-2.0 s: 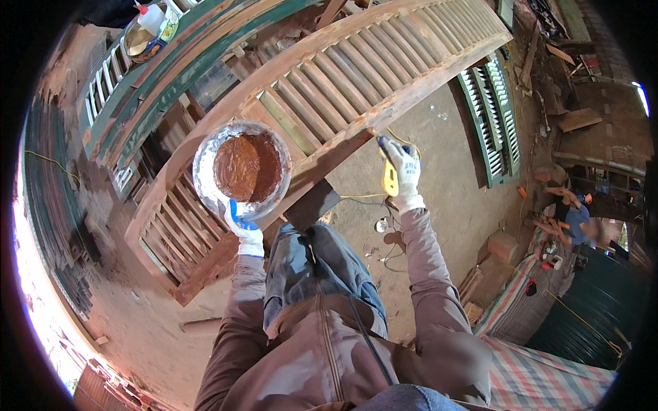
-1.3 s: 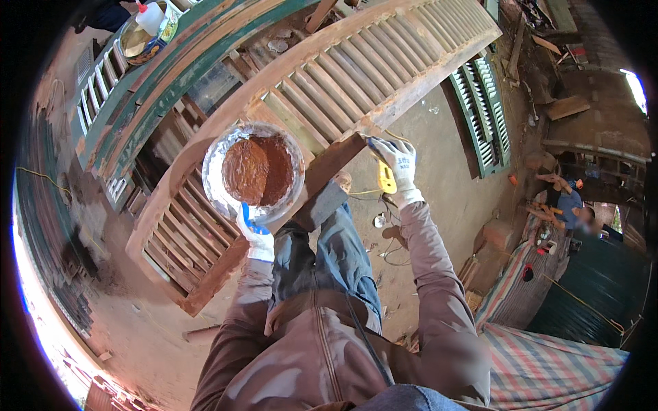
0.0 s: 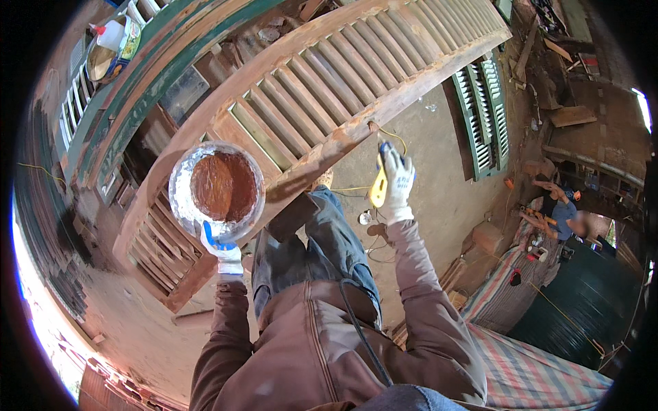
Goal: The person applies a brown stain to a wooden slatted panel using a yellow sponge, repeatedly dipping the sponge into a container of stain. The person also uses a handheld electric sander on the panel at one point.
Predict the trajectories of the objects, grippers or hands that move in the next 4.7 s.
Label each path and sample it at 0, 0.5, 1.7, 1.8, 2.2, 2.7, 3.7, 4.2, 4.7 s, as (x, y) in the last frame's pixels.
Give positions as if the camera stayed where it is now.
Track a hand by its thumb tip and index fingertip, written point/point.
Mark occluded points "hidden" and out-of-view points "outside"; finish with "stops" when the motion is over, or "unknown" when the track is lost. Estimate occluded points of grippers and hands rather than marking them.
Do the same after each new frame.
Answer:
metal bowl of brown paste: (217, 190) (218, 189) (217, 190) (218, 191) (217, 191) (215, 190) (216, 190) (260, 210) (230, 225)
yellow-handled putty knife: (378, 176) (379, 165) (386, 160) (382, 158) (378, 161) (386, 174) (375, 180) (404, 132) (406, 111)
left hand: (215, 233)/(200, 223) (217, 233)/(203, 222) (210, 229)/(201, 218) (211, 230)/(201, 219) (214, 230)/(202, 221) (208, 229)/(199, 220) (200, 223)/(202, 212) (259, 232)/(242, 222) (235, 237)/(226, 224)
right hand: (383, 163)/(384, 146) (382, 150)/(378, 136) (386, 143)/(382, 129) (382, 143)/(379, 128) (376, 144)/(372, 128) (389, 157)/(385, 140) (378, 162)/(372, 146) (377, 160)/(370, 141) (351, 166)/(349, 142)

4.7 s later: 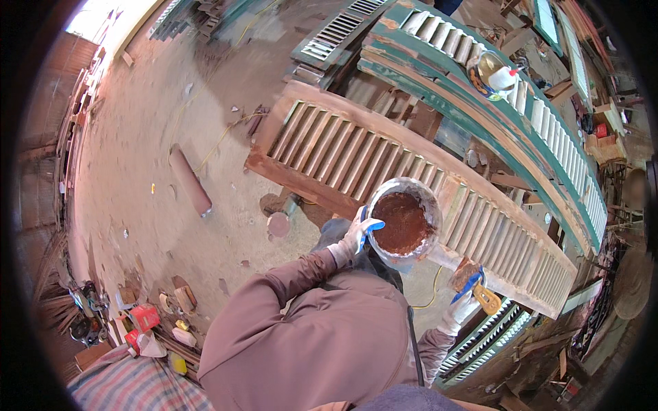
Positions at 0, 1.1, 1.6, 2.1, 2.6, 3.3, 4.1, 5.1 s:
metal bowl of brown paste: (402, 219) (427, 221) stops
yellow-handled putty knife: (478, 290) (499, 266) (500, 275) (407, 248) (407, 248) (407, 248) (407, 248) hidden
handheld electric sander with black disc: (353, 333) (353, 333) (353, 333) (353, 333) (353, 333) (334, 331) (328, 329) (353, 189)
left hand: (380, 222)/(376, 206) (311, 265)/(310, 261) (261, 270)/(264, 269) (230, 263)/(230, 263) (307, 346)/(314, 337) (303, 335)/(313, 324) (307, 354)/(318, 331) (364, 246)/(350, 218)
right hand: (473, 282)/(478, 272) (493, 260)/(484, 254) (493, 279)/(485, 271) (351, 352)/(347, 353) (342, 329)/(349, 339) (332, 327)/(338, 325) (358, 351)/(392, 340) (345, 189)/(379, 174)

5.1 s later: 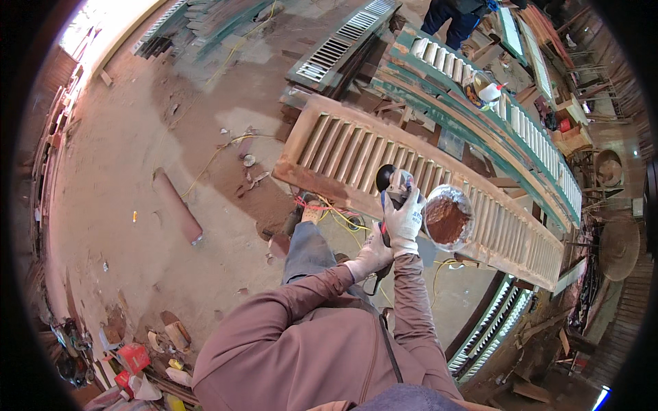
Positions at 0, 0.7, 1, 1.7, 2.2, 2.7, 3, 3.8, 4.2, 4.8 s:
handheld electric sander with black disc: (394, 195) (351, 113) (369, 118) (354, 111) (376, 121) (393, 131) (336, 102) (396, 131) (334, 104) (334, 102)
left hand: (407, 247)/(386, 225) (357, 125)/(357, 124) (375, 124)/(378, 131) (359, 120)/(363, 126) (382, 126)/(384, 137) (400, 136)/(398, 146) (337, 115)/(344, 113) (402, 136)/(401, 147) (335, 119)/(342, 117) (334, 112)/(341, 116)
right hand: (386, 196)/(416, 181) (345, 115)/(370, 109) (367, 121)/(387, 117) (350, 114)/(372, 111) (372, 126)/(393, 123) (392, 135)/(409, 133) (339, 113)/(356, 108) (388, 135)/(410, 135) (340, 116)/(354, 111) (337, 115)/(353, 110)

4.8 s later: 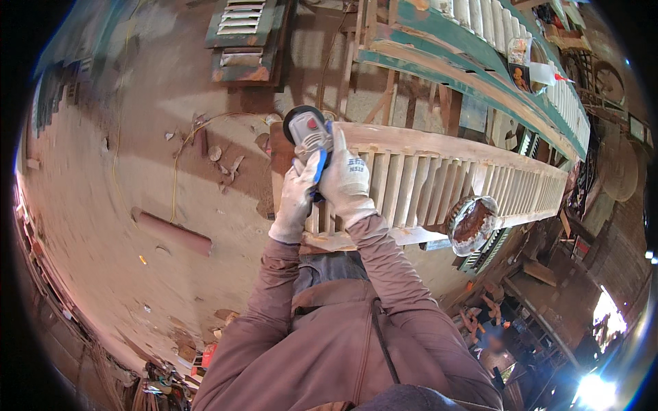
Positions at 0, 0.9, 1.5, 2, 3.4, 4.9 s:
handheld electric sander with black disc: (311, 143) (355, 138) (358, 142) (396, 148) (409, 313) (398, 249)
left hand: (318, 162)/(327, 148) (355, 161)/(363, 148) (358, 163)/(363, 151) (402, 164)/(404, 161) (403, 330)/(400, 318) (405, 260)/(401, 262)
right hand: (322, 155)/(341, 127) (347, 151)/(377, 126) (348, 153)/(377, 129) (391, 158)/(416, 141) (402, 324)/(420, 312) (393, 261)/(417, 246)

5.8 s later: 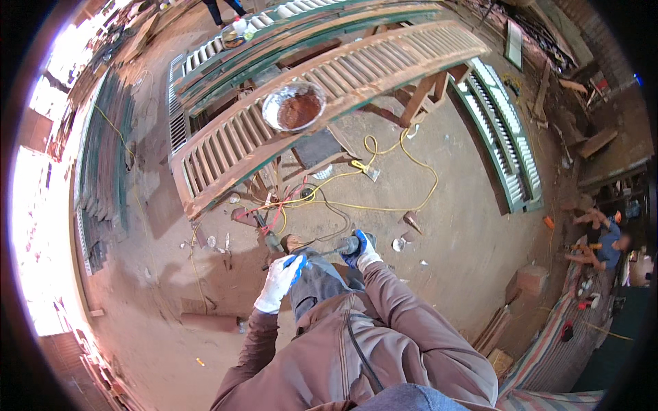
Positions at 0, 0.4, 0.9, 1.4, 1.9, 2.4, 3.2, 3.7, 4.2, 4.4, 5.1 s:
metal bowl of brown paste: (294, 107) (294, 107) (294, 107) (294, 107) (293, 109) (310, 6) (296, 6) (342, 6) (328, 78) (331, 82) (382, 88)
handheld electric sander with black disc: (344, 247) (332, 256) (292, 264) (290, 254) (288, 244) stops
left hand: (301, 258)/(308, 266) (321, 257)/(322, 264) (288, 270)/(291, 279) (273, 188)/(276, 193) (271, 142)/(278, 143) (295, 29)/(296, 31) (294, 28)/(294, 30) (343, 26)/(326, 28) (335, 93)/(327, 104) (341, 96)/(332, 108) (395, 105)/(389, 106)
right hand: (359, 228)/(348, 234) (421, 250)/(412, 255) (417, 315)/(412, 317) (470, 197)/(468, 201) (433, 136)/(432, 140) (416, 91)/(412, 72) (444, 69)/(451, 71) (356, 3)/outside (329, 29)/(332, 26) (341, 48)/(343, 47) (384, 55)/(380, 52)

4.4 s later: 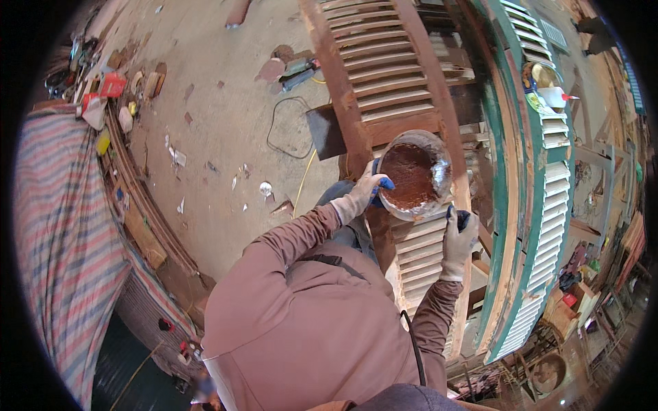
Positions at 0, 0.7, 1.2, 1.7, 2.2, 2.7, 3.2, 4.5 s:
metal bowl of brown paste: (413, 175) (375, 233) (345, 213) (303, 116) (260, 56) (309, 137) (386, 113) (384, 101)
yellow-handled putty knife: (350, 177) (350, 177) (350, 177) (350, 177) (350, 177) (350, 177) (350, 177) (295, 223)
left hand: (388, 180)/(383, 162) (347, 240)/(352, 232) (315, 219)/(323, 225) (270, 132)/(282, 128) (236, 77)/(252, 73) (276, 144)/(287, 134) (340, 119)/(346, 125) (285, 226)/(294, 226)
right hand: (454, 210)/(459, 215) (431, 259)/(441, 255) (411, 255)/(424, 251) (378, 240)/(395, 236) (311, 260)/(321, 254) (363, 243)/(368, 245) (257, 239)/(255, 239) (280, 228)/(286, 226)

